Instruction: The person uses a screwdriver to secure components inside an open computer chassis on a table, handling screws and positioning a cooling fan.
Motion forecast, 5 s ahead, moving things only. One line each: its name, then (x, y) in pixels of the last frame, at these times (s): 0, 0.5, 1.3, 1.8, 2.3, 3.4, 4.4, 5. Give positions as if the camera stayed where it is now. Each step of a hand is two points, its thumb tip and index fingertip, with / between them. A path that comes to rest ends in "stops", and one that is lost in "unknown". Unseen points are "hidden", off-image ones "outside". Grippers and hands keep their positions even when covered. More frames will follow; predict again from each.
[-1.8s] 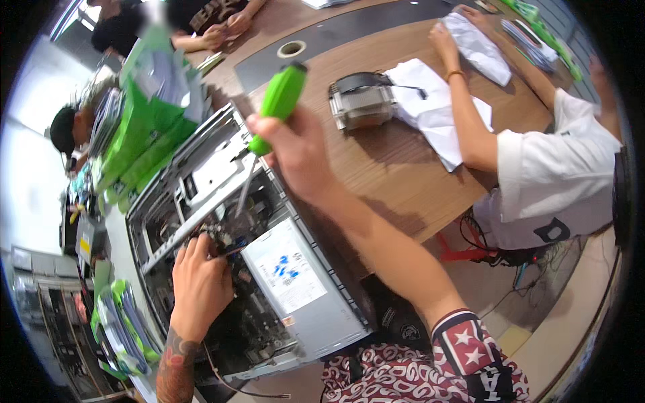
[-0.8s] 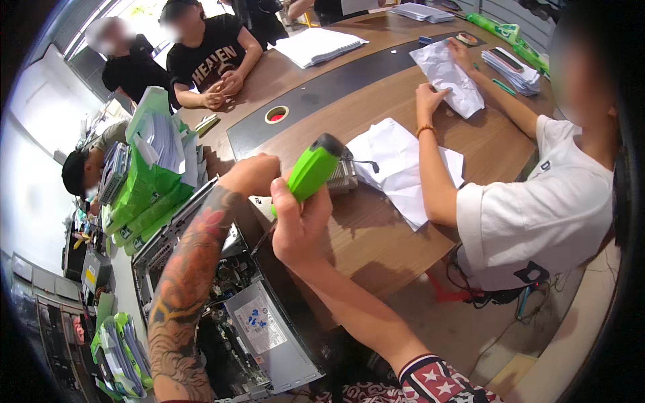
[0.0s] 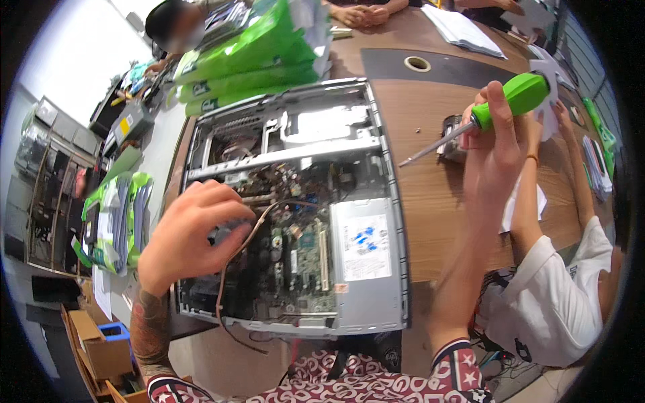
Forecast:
green-handled screwdriver: (482, 117) (271, 245) (319, 315) (308, 322) (305, 327) (284, 317) (296, 320) (281, 317)
left hand: (240, 226)/(244, 216) (204, 266)/(216, 252) (288, 279)/(288, 265) (286, 264)/(278, 255) (277, 293)/(279, 282) (283, 300)/(276, 295) (293, 302)/(291, 298) (291, 305)/(293, 298)
right hand: (497, 89)/(490, 91) (261, 276)/(259, 236) (310, 322)/(304, 299) (307, 335)/(301, 317) (309, 334)/(299, 320) (292, 331)/(278, 311) (305, 323)/(317, 311) (291, 348)/(276, 308)

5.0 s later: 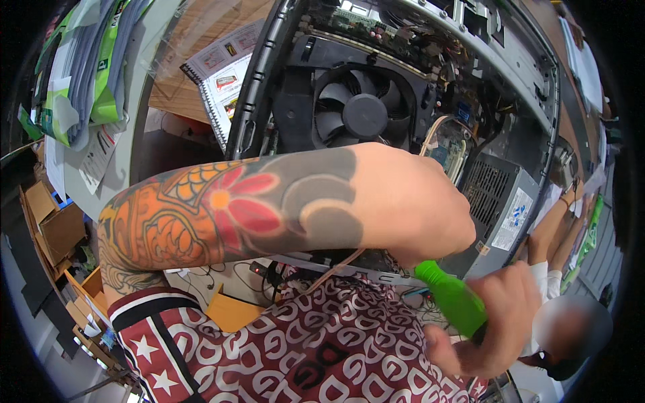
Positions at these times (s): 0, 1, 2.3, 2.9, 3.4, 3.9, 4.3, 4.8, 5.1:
green-handled screwdriver: (439, 284) (438, 274) (441, 277) (443, 287) (440, 276) (445, 276) (534, 214) (580, 162) (536, 135)
left hand: (405, 242)/(404, 230) (397, 241)/(404, 228) (390, 240)/(397, 232) (391, 241)/(398, 235) (388, 239)/(395, 231) (366, 226)/(378, 223) (381, 235)/(380, 225) (362, 222)/(382, 213) (370, 229)/(371, 217)
right hand: (439, 321)/(468, 289) (448, 317)/(460, 281) (441, 320)/(459, 287) (431, 335)/(464, 289) (430, 320)/(447, 298) (443, 310)/(449, 295) (427, 336)/(442, 334) (604, 170)/(604, 165) (569, 133)/(569, 126)

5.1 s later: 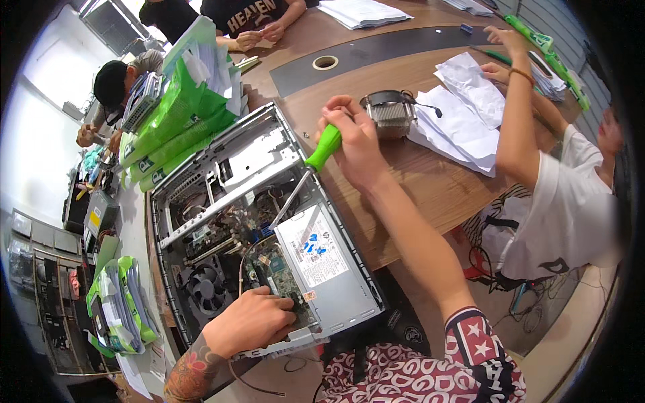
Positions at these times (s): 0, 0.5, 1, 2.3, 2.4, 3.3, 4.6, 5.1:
green-handled screwdriver: (317, 159) (339, 148) (420, 140) (451, 124) (444, 130) (308, 309) (315, 323) (303, 323)
left hand: (286, 331)/(281, 325) (293, 330)/(288, 324) (280, 221)/(284, 213) (263, 280)/(262, 272) (274, 281)/(269, 278) (281, 301)/(278, 296) (280, 299)/(281, 292) (281, 298)/(281, 292)
right hand: (327, 112)/(328, 105) (345, 106)/(347, 99) (435, 85)/(440, 82) (468, 84)/(463, 79) (469, 81)/(461, 73) (330, 330)/(297, 316) (332, 350)/(305, 346) (322, 347)/(285, 350)

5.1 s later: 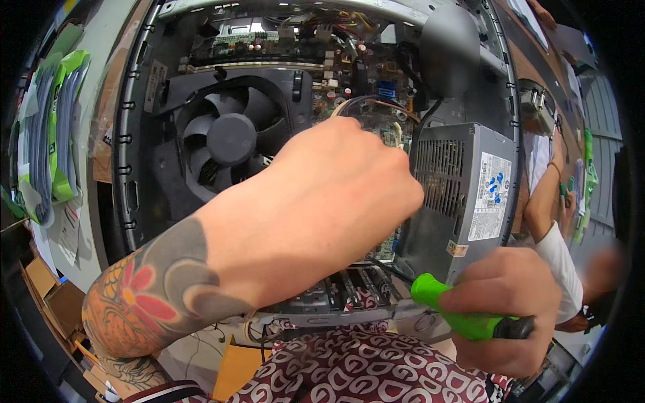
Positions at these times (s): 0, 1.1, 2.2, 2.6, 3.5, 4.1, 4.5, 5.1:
green-handled screwdriver: (439, 296) hidden (437, 298) (438, 300) (434, 293) (574, 148) (592, 99) (532, 75)
left hand: (353, 212)/(360, 203) (329, 239)/(341, 230) (366, 268)/(371, 259) (378, 265)/(379, 257) (354, 248)/(370, 242) (358, 247)/(379, 241) (326, 238)/(362, 238) (325, 259)/(342, 255)
right hand: (438, 333)/(456, 357) (386, 355)/(407, 311) (458, 331)/(471, 313) (453, 333)/(463, 311) (422, 339)/(466, 262) (437, 337)/(443, 330) (610, 136)/(607, 129) (556, 94)/(552, 89)

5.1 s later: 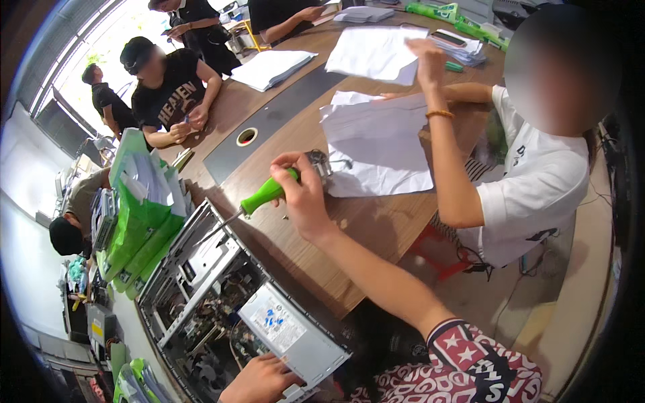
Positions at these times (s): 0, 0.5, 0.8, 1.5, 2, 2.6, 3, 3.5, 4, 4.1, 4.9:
green-handled screwdriver: (252, 203) (257, 204) (253, 209) (269, 204) (271, 204) (266, 208) (274, 195) (313, 146) (314, 139) (313, 138) (204, 255)
left hand: (293, 385)/(301, 378) (290, 389)/(298, 381) (288, 388)/(300, 379) (301, 387)/(314, 368) (300, 385)/(311, 364) (297, 387)/(308, 368) (292, 375)/(289, 366) (271, 229)/(271, 218) (280, 225)/(280, 213) (252, 233)/(251, 224) (192, 305)/(188, 303)
right hand: (274, 168)/(275, 165) (275, 171)/(275, 167) (272, 172)/(273, 168) (284, 166)/(284, 161) (285, 167)/(285, 162) (280, 171)/(281, 165) (288, 163)/(288, 157) (338, 130)/(343, 124) (339, 123)/(343, 122) (339, 124)/(343, 123) (176, 214)/(167, 205)

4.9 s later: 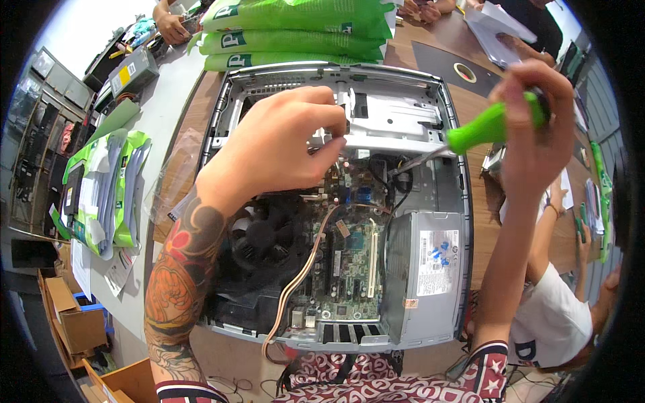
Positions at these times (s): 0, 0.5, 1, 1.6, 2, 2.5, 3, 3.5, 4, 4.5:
green-handled screwdriver: (469, 136) (441, 158) (434, 154) (435, 155) (441, 152) (451, 149) (445, 150) (442, 162) (439, 162) (457, 174)
left hand: (332, 142)/(330, 135) (325, 145)/(331, 135) (330, 144)/(336, 134) (338, 141)/(341, 132) (346, 145)/(333, 132) (351, 143)/(339, 131) (349, 143)/(339, 129) (269, 130)/(275, 110) (177, 166)/(177, 163) (198, 165)/(191, 158)
right hand: (510, 86)/(517, 72) (442, 131)/(459, 114) (441, 132)/(443, 120) (444, 135)/(445, 113) (452, 131)/(452, 107) (460, 127)/(462, 106) (459, 122)/(458, 105) (450, 129)/(460, 123) (441, 146)/(456, 131) (471, 162)/(484, 148)

